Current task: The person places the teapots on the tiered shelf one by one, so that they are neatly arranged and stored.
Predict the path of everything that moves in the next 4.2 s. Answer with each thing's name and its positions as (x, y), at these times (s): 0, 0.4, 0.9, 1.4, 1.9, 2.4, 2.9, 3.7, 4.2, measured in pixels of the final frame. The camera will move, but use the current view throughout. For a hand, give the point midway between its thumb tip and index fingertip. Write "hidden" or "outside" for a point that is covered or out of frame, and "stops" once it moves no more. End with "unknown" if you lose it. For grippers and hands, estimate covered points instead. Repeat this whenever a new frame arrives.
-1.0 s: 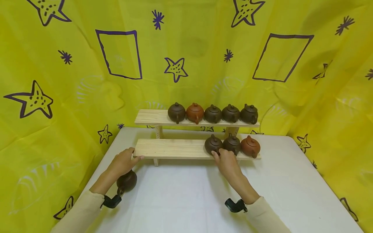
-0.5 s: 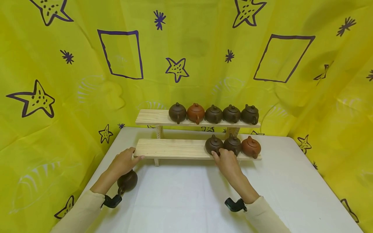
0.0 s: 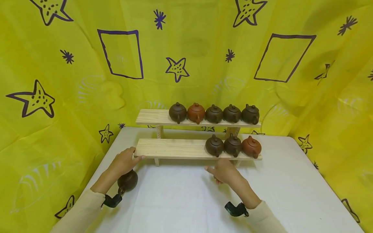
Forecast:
dark brown clay teapot: (128, 181) (128, 181) (128, 181) (130, 179) (130, 178) (141, 180) (170, 160) (194, 144) (195, 144)
right hand: (213, 175) (178, 192) (132, 201) (138, 195) (138, 188) (150, 190) (178, 173) (198, 156) (199, 155)

